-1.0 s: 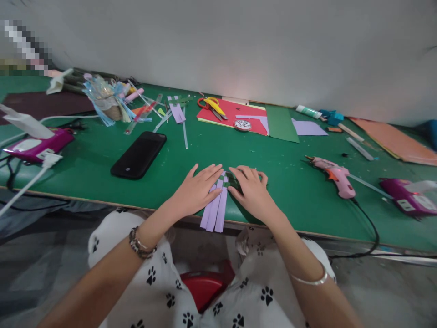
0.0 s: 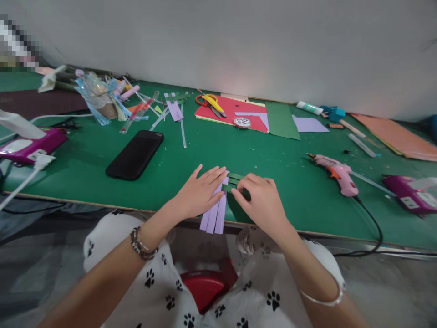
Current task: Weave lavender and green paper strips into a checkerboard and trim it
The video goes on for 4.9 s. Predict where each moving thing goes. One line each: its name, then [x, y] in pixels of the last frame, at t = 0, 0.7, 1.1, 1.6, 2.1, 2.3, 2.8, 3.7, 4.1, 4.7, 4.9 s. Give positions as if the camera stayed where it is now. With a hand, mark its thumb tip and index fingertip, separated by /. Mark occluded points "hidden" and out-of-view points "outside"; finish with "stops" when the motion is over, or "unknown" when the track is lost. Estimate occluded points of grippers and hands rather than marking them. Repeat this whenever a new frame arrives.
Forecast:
left hand: [224, 191]/[228, 176] [223, 192]/[227, 172] [222, 193]/[228, 173] [225, 195]/[228, 174] [217, 190]/[224, 174] [213, 188]/[222, 176] [215, 188]/[220, 177] [214, 183]/[220, 177] [216, 182]/[221, 175] [224, 185]/[225, 176] [222, 181]/[223, 173]
right hand: [234, 189]/[237, 196] [239, 189]/[244, 197] [229, 187]/[233, 193] [227, 189]/[231, 197] [229, 185]/[230, 194] [228, 186]/[229, 193] [228, 186]/[231, 192] stops

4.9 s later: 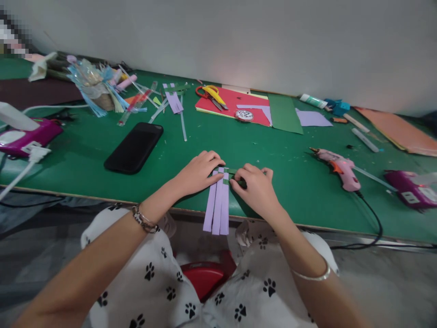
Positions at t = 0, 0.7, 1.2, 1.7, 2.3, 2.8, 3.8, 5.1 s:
woven lavender and green paper strips: [218, 199] [219, 198] [220, 199] [221, 200] [221, 200] [221, 199] [222, 199] [227, 181]
left hand: [224, 175]/[225, 167] [219, 175]/[218, 169] [217, 173]/[218, 168] [216, 174]/[219, 169] [217, 184]/[216, 171] [215, 185]/[216, 171] [224, 177]/[225, 164] [229, 173]/[228, 153]
right hand: [232, 178]/[236, 185] [233, 179]/[236, 185] [232, 179]/[235, 183] [232, 179]/[235, 183] [233, 178]/[234, 183] [230, 181]/[235, 185] [233, 178]/[235, 183] [233, 160]/[229, 156]

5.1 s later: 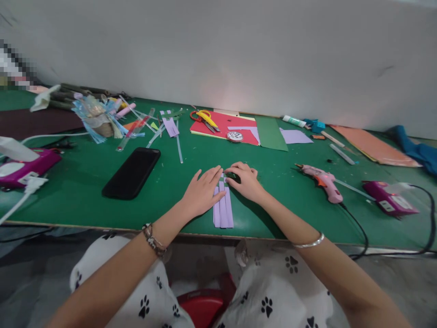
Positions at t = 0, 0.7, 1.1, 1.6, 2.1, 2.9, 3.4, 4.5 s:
left hand: [224, 192]/[222, 172] [229, 205]/[226, 183] unknown
right hand: [227, 179]/[223, 175] [228, 177]/[222, 176] [229, 177]/[222, 176] [223, 174]/[213, 175] [224, 173]/[212, 172] [224, 172]/[210, 167] [226, 170]/[212, 166] [222, 180]/[216, 174]

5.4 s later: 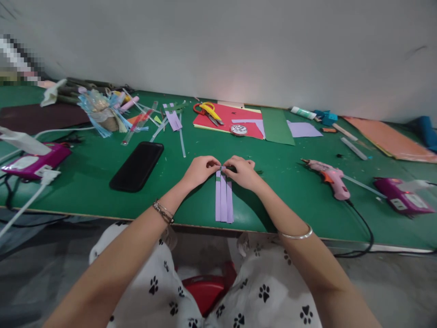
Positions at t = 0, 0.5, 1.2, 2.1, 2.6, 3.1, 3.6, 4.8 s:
left hand: [219, 168]/[220, 169] [218, 171]/[221, 170] [216, 166]/[219, 166] [222, 194]/[224, 175] [222, 194]/[224, 176] [224, 191]/[224, 173] [238, 194]/[233, 175] [229, 202]/[231, 184]
right hand: [223, 170]/[221, 171] [224, 167]/[223, 173] [224, 167]/[221, 172] [234, 179]/[232, 179] [233, 178]/[238, 186] [234, 178]/[238, 184] [235, 178]/[230, 166] [234, 178]/[230, 165]

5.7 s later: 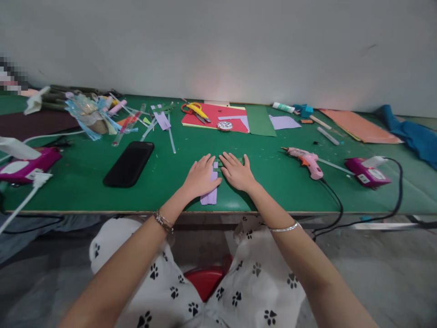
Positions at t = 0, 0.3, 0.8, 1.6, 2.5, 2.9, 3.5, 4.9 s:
left hand: [218, 178]/[214, 158] [215, 181]/[218, 164] [211, 196]/[218, 181] [214, 198]/[220, 179] [212, 179]/[218, 168] [214, 176]/[217, 159] [209, 183]/[210, 162] [207, 184]/[207, 168]
right hand: [222, 167]/[218, 157] [222, 167]/[217, 157] [222, 167]/[218, 157] [221, 168]/[217, 158] [221, 167]/[217, 157] [221, 167]/[217, 158] [221, 164]/[217, 155] [209, 176]/[208, 160]

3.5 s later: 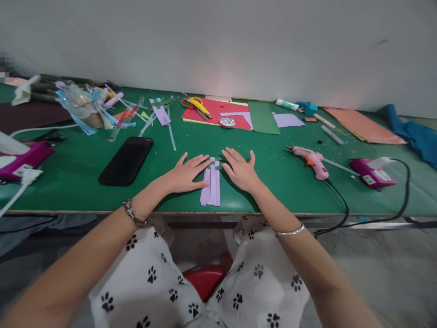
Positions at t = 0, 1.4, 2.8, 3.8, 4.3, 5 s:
right hand: [225, 163]/[219, 153] [212, 175]/[211, 158] [212, 169]/[210, 159] [220, 163]/[215, 156] [218, 169]/[215, 164] [218, 171]/[215, 166]

